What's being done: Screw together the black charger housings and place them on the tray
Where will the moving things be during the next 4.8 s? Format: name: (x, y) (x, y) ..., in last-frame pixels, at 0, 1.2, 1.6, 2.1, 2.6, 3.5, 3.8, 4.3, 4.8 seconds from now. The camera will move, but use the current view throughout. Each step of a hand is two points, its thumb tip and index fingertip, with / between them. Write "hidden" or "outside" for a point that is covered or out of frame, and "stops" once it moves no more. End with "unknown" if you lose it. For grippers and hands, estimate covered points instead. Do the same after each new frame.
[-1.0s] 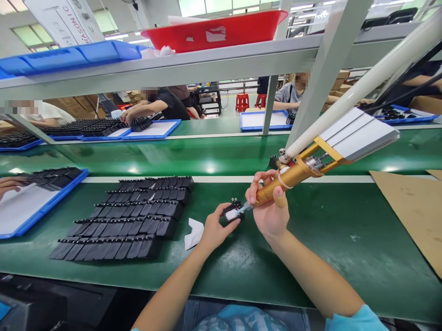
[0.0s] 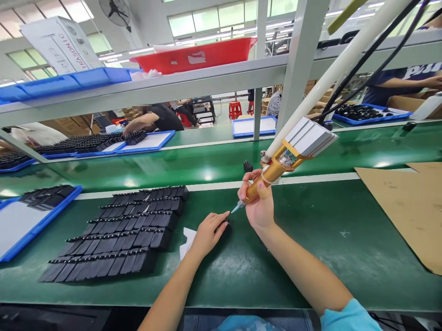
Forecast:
gold glue dispenser with blue nozzle: (274, 171) (276, 168) (275, 170) (275, 170) (272, 168) (268, 178) (268, 176) (280, 165) (278, 167)
black charger housing: (222, 222) (207, 222) (162, 263) (146, 253) (149, 256) (153, 261) stops
black charger housing: (248, 167) (248, 167) (248, 167) (248, 167) (206, 168) (233, 223) (235, 221) (229, 218) (232, 221)
left hand: (226, 223)/(231, 214) (200, 211)/(209, 207) (167, 257)/(162, 247) (175, 235)/(164, 222) (209, 167)/(204, 165) (247, 221)/(248, 212) (246, 221)/(248, 212) (239, 223)/(243, 212) (239, 228)/(241, 213)
right hand: (259, 180)/(255, 174) (262, 178)/(262, 172) (261, 178)/(261, 176) (259, 177)/(259, 175) (257, 176)/(257, 174) (259, 177)/(262, 173) (259, 176)/(260, 173) (262, 172)/(264, 171) (261, 173)/(262, 172)

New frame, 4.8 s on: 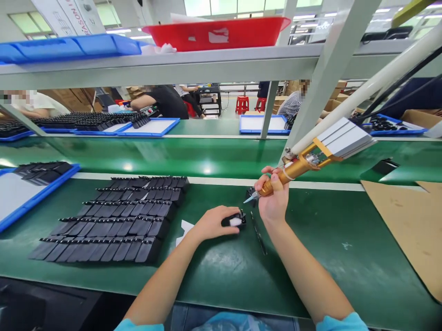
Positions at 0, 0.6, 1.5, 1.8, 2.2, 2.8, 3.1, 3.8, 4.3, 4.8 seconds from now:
gold glue dispenser with blue nozzle: (294, 170) (292, 173) (291, 176) (290, 181) (289, 177) (293, 170) stops
black charger housing: (235, 221) (229, 208) (236, 216) (236, 216) (231, 211) (229, 213) (229, 217) (229, 209) (219, 209) (222, 207)
left hand: (239, 227)/(242, 212) (234, 215)/(231, 205) (243, 220)/(240, 207) (244, 220)/(240, 205) (238, 216)/(236, 203) (231, 206)/(236, 200) (237, 215)/(239, 210) (236, 210)/(234, 201) (215, 195)/(229, 195) (222, 198)/(225, 193)
right hand: (273, 174)/(274, 174) (271, 179)/(269, 174) (273, 184)/(268, 174) (271, 190)/(265, 186) (282, 187)/(268, 175) (286, 179)/(275, 168) (285, 179)/(276, 167) (286, 177)/(277, 167) stops

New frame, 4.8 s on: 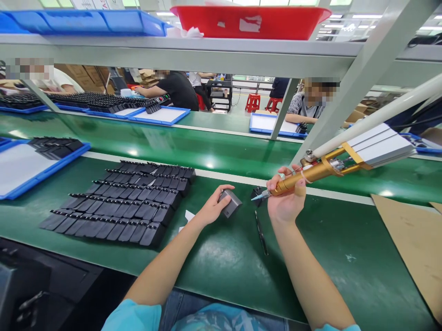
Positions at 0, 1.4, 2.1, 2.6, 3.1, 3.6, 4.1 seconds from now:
black charger housing: (230, 202) (196, 188) stops
black charger housing: (258, 195) (227, 202) (233, 205) (235, 206) (237, 206) (244, 213) (234, 207)
left hand: (230, 194)/(232, 189) (229, 212)/(236, 195) (237, 209)/(235, 197) (239, 212)/(238, 200) (240, 213)/(240, 200) (248, 219)/(248, 201) (235, 216)/(239, 202)
right hand: (303, 179)/(294, 169) (297, 180)/(293, 169) (297, 179)/(292, 169) (292, 181)/(285, 177) (293, 183)/(283, 175) (291, 188)/(280, 185) (302, 185)/(286, 172)

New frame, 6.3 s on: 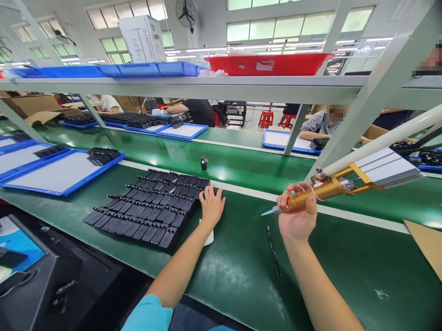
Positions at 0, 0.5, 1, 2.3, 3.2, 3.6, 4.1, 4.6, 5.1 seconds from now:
black charger housing: (204, 164) (195, 158) (211, 155) (254, 224) (248, 217) (249, 218) (249, 219) (257, 225) (256, 221)
left hand: (225, 199)/(223, 191) (205, 158)/(199, 154) (214, 158)/(212, 152) (246, 218)/(249, 217) (250, 226)/(251, 211) (248, 225)/(252, 212) (249, 226)/(251, 212) (259, 232)/(259, 217) (255, 229)/(256, 214)
right hand: (313, 196)/(302, 187) (312, 195)/(303, 185) (313, 193)/(305, 185) (310, 194)/(302, 185) (305, 199)/(298, 186) (306, 198)/(299, 189) (307, 199)/(298, 191) (304, 205)/(294, 193) (315, 207)/(296, 192)

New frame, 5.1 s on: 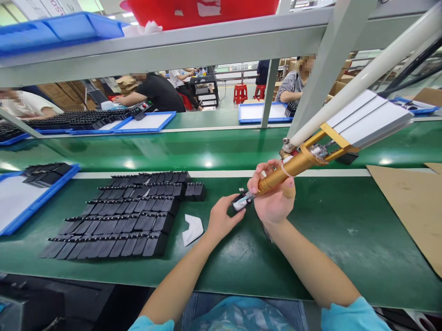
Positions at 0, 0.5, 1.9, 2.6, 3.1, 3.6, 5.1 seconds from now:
gold glue dispenser with blue nozzle: (298, 163) (300, 155) (355, 143) stops
black charger housing: (240, 202) (230, 203) (237, 208) (244, 215) (244, 216) stops
black tweezers: (267, 234) (267, 234) (260, 211) (253, 216) (253, 217) (252, 221) (254, 218)
left hand: (241, 210)/(239, 195) (233, 211)/(231, 187) (243, 213)/(239, 199) (249, 224)/(248, 207) (249, 225)/(248, 209) (249, 228)/(250, 211) (250, 229)/(250, 212)
right hand: (290, 177)/(271, 165) (295, 164)/(281, 154) (270, 218)/(264, 212) (262, 224)/(254, 218) (263, 224)/(254, 219) (266, 226)/(254, 223) (267, 225)/(257, 218)

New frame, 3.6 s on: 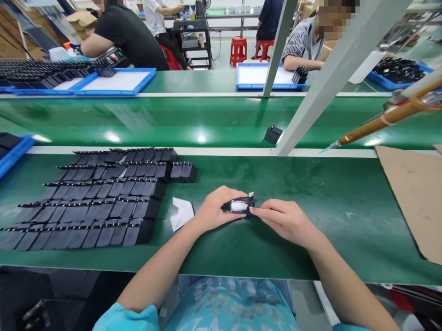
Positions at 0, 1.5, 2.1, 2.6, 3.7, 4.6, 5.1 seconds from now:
black charger housing: (239, 205) (240, 205) (240, 205) (224, 187) (218, 182) (215, 187) (216, 185)
black charger housing: (273, 134) (273, 134) (273, 134) (273, 134) (192, 133) (264, 198) (267, 199)
black tweezers: (250, 210) (252, 206) (251, 207) (268, 191) (256, 202) hidden hidden
left hand: (246, 215)/(248, 197) (246, 216)/(247, 197) (245, 216)/(247, 197) (228, 195)/(227, 181) (226, 185)/(224, 169) (221, 186)/(227, 180) (224, 187)/(225, 177)
right hand: (264, 214)/(251, 211) (266, 213)/(256, 207) (265, 213)/(254, 208) (270, 195)/(264, 189) (208, 138)/(210, 119) (258, 193)/(258, 173) (258, 193)/(259, 173)

